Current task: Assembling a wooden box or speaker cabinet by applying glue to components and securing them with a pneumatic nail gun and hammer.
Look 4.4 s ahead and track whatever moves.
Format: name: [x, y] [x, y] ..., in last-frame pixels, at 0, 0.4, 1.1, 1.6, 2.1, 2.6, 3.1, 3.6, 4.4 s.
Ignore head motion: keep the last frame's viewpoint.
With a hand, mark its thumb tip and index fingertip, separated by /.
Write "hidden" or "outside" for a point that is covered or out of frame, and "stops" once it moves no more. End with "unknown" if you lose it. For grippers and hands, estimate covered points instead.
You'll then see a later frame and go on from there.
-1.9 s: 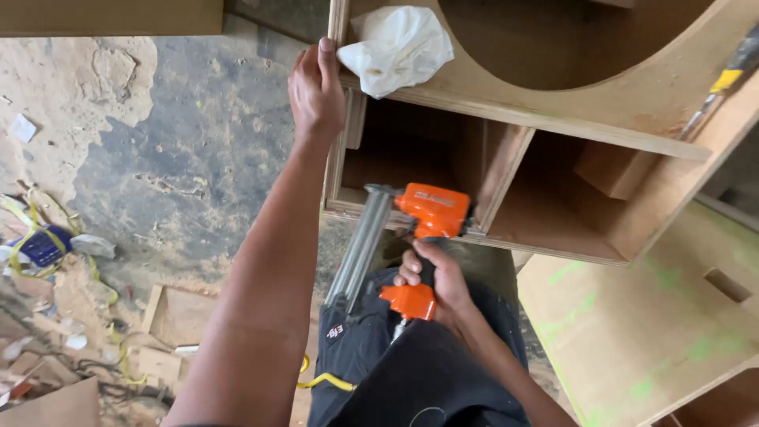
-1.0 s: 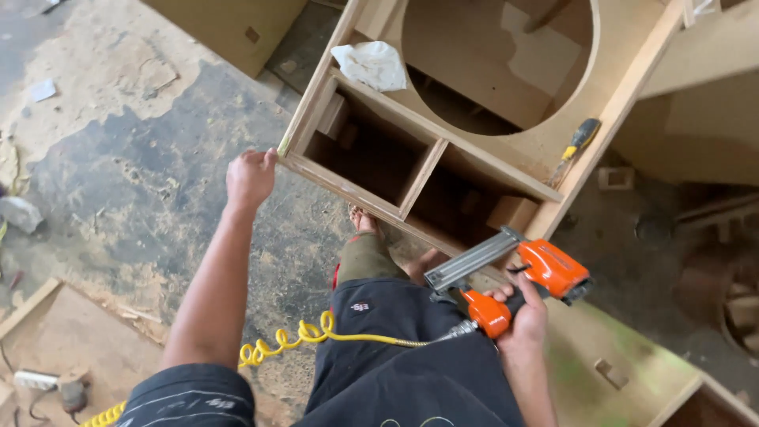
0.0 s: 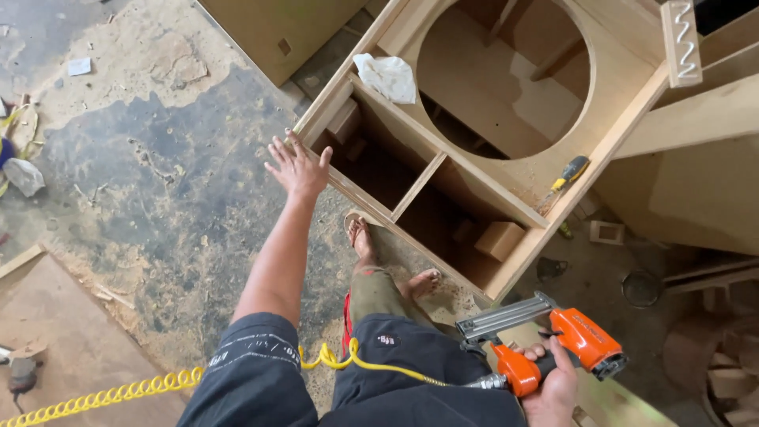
orange pneumatic nail gun: [543, 340] [535, 329] [554, 330] [528, 276] [442, 166] [417, 183] [415, 172] [396, 157] [396, 157]
white plastic glue bag: [387, 77] [387, 77] [387, 77] [387, 77] [387, 77] [387, 77] [387, 77] [387, 77] [369, 75]
long plywood strip: [406, 24] [406, 24] [406, 24] [406, 24] [406, 24] [406, 24] [426, 4] [432, 1] [222, 133]
left hand: [329, 146]/[287, 132] [345, 153]/[314, 130] [422, 219]/[385, 221] [416, 219]/[403, 205] [401, 159]/[394, 151] [382, 146]/[375, 138] [429, 29]/outside [435, 3]/[426, 16] [205, 124]/[236, 116]
right hand: [553, 339]/[548, 343] [545, 324]/[539, 320] [550, 323]/[547, 324] [519, 270]/[518, 275] [433, 176]/[436, 187] [412, 201]/[413, 209] [422, 207]/[423, 216] [448, 191]/[472, 190] [369, 83]/[372, 69]

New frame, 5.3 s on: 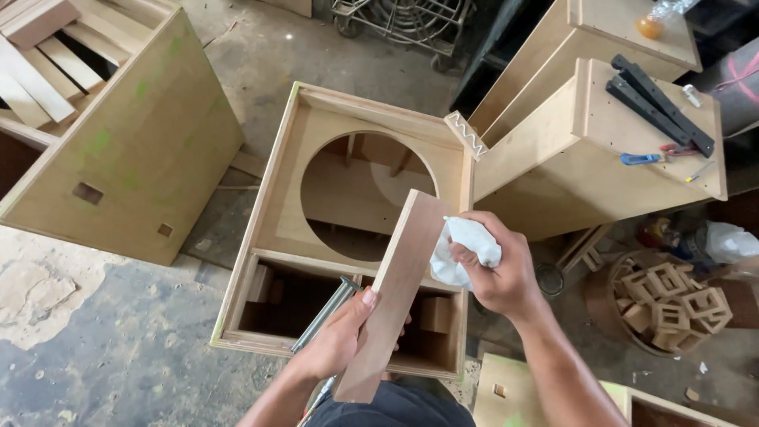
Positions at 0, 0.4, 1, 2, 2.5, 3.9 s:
white plastic glue bag: [465, 249] [486, 251] [503, 272] [459, 258] [445, 276] [451, 373]
long plywood strip: [391, 297] [400, 290] [389, 306] [410, 317] [412, 304] [350, 240]
left hand: [371, 289]/[407, 321] [415, 325]/[392, 267] [375, 272]/[412, 288] [395, 311]/[423, 309] [396, 299]/[413, 270] [326, 248]/[354, 225]
right hand: [453, 247]/[457, 226] [501, 248]/[493, 233] [520, 266]/[511, 249] [448, 255]/[464, 244] [440, 277]/[454, 269] [449, 358]/[450, 359]

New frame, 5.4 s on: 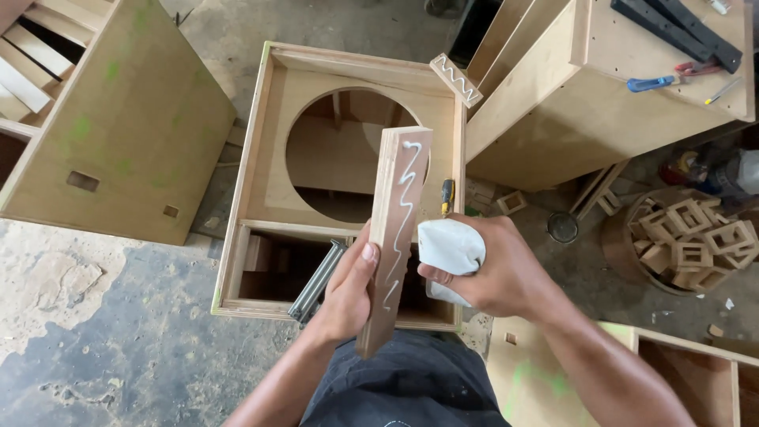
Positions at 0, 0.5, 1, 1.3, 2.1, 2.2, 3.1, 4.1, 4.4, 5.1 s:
white plastic glue bag: [451, 251] [429, 246] [412, 284] [412, 281] [399, 328] [400, 326] [409, 331] [491, 267] [489, 282] [480, 260]
long plywood strip: [394, 240] [382, 237] [376, 224] [367, 214] [320, 193] [309, 192] [321, 224] [382, 261] [394, 280] [381, 275]
left hand: [372, 246]/[403, 211] [358, 250]/[387, 216] [357, 236]/[392, 212] [350, 227]/[372, 195] [311, 220]/[348, 206] [297, 220]/[338, 203] [285, 212]/[324, 194] [359, 300]/[371, 253] [361, 321]/[380, 259] [345, 314]/[367, 254]
right hand: [417, 269]/[430, 250] [402, 260]/[423, 254] [415, 310]/[427, 295] [419, 309]/[428, 291] [413, 348]/[423, 341] [416, 347]/[420, 337] [388, 344]/[420, 341] [471, 279]/[494, 262] [499, 286]/[501, 274] [509, 266]/[505, 259]

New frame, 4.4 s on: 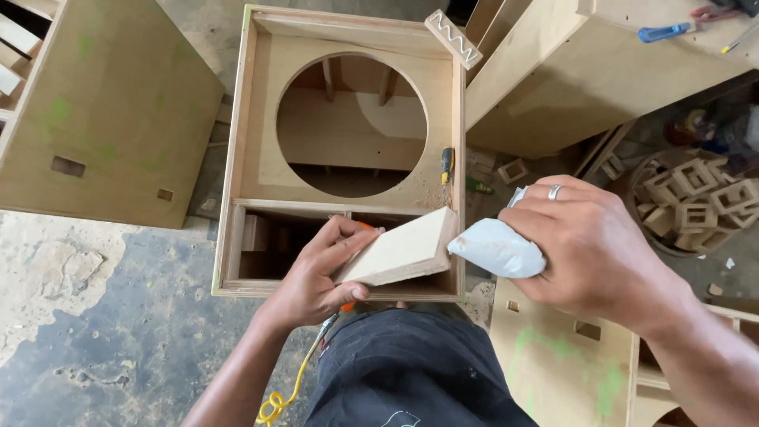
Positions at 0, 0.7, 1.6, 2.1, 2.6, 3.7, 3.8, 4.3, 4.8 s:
orange pneumatic nail gun: [351, 299] [351, 299] [351, 299] [351, 299] [357, 261] [625, 278] [626, 278] [621, 289] [608, 290]
white plastic glue bag: [498, 248] [488, 225] [269, 181] [276, 182] stops
long plywood strip: [397, 251] [383, 247] [160, 400] [198, 268] [301, 185] [417, 267] [412, 273] [402, 289] [400, 297]
left hand: [364, 294]/[381, 231] [347, 288]/[367, 226] outside/[175, 417] [190, 277]/[211, 295] [287, 197]/[308, 222] [423, 262]/[425, 258] [423, 267]/[421, 266] [422, 288]/[414, 285] [424, 293]/[411, 291]
right hand: [508, 252]/[511, 239] [518, 231]/[514, 224] [267, 186]/[278, 181] [365, 190]/[378, 152] [349, 273]/[361, 280] [617, 297]/[623, 302] [618, 298]/[624, 303] [614, 303]/[620, 307] [601, 303]/[608, 307]

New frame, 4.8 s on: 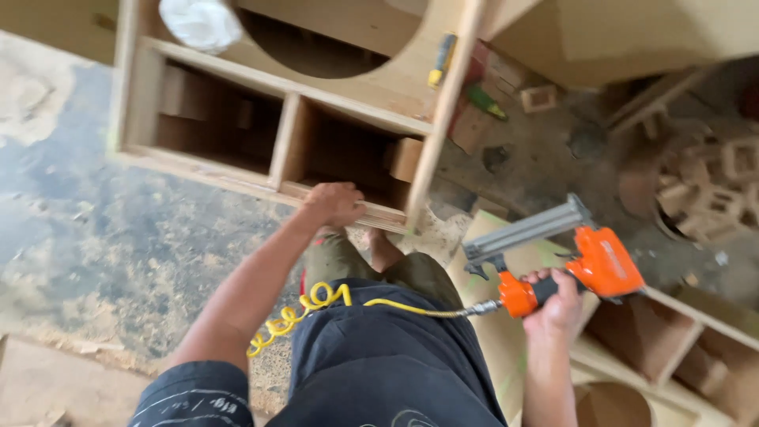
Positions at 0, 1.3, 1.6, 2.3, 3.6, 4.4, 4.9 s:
orange pneumatic nail gun: [557, 263] [304, 112] [293, 108] [284, 126] [276, 118] stops
long plywood strip: [342, 206] [327, 206] [321, 205] [380, 213] [422, 226] [431, 229] [434, 230]
left hand: [367, 208]/[358, 202] [375, 201]/[379, 206] [361, 218]/[358, 216] [375, 210]/[367, 211] [365, 237]/[364, 236] [383, 239]/[383, 238] [384, 237]/[386, 236]
right hand: [551, 271]/[556, 277] [347, 138]/[355, 138] [336, 139]/[344, 150] [328, 150]/[329, 160] [325, 141]/[335, 145] [324, 139]/[323, 153] [323, 140]/[324, 152]

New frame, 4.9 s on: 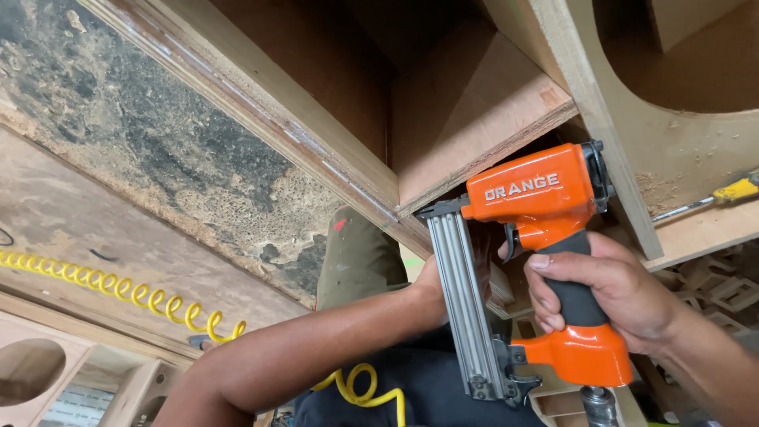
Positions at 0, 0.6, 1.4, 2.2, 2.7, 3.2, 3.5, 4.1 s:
orange pneumatic nail gun: [531, 270] [527, 266] [503, 259] [514, 252] [518, 251] [586, 315] [625, 336] [693, 374]
long plywood strip: [500, 287] [496, 285] hidden hidden hidden [458, 247] [483, 258] [492, 260]
left hand: [440, 251]/[438, 241] [467, 280]/[463, 267] [483, 232]/[497, 257] [467, 238]/[487, 220] [492, 286]/[465, 265] [465, 278]/[464, 252] [482, 283]/[457, 261] [499, 295]/[478, 264]
right hand: [535, 264]/[514, 269] [531, 260]/[524, 271] [504, 252]/[490, 264] [510, 229]/[519, 262] [511, 233]/[521, 274] [597, 303]/[582, 302] [644, 333]/[616, 312] [705, 374]/[671, 347]

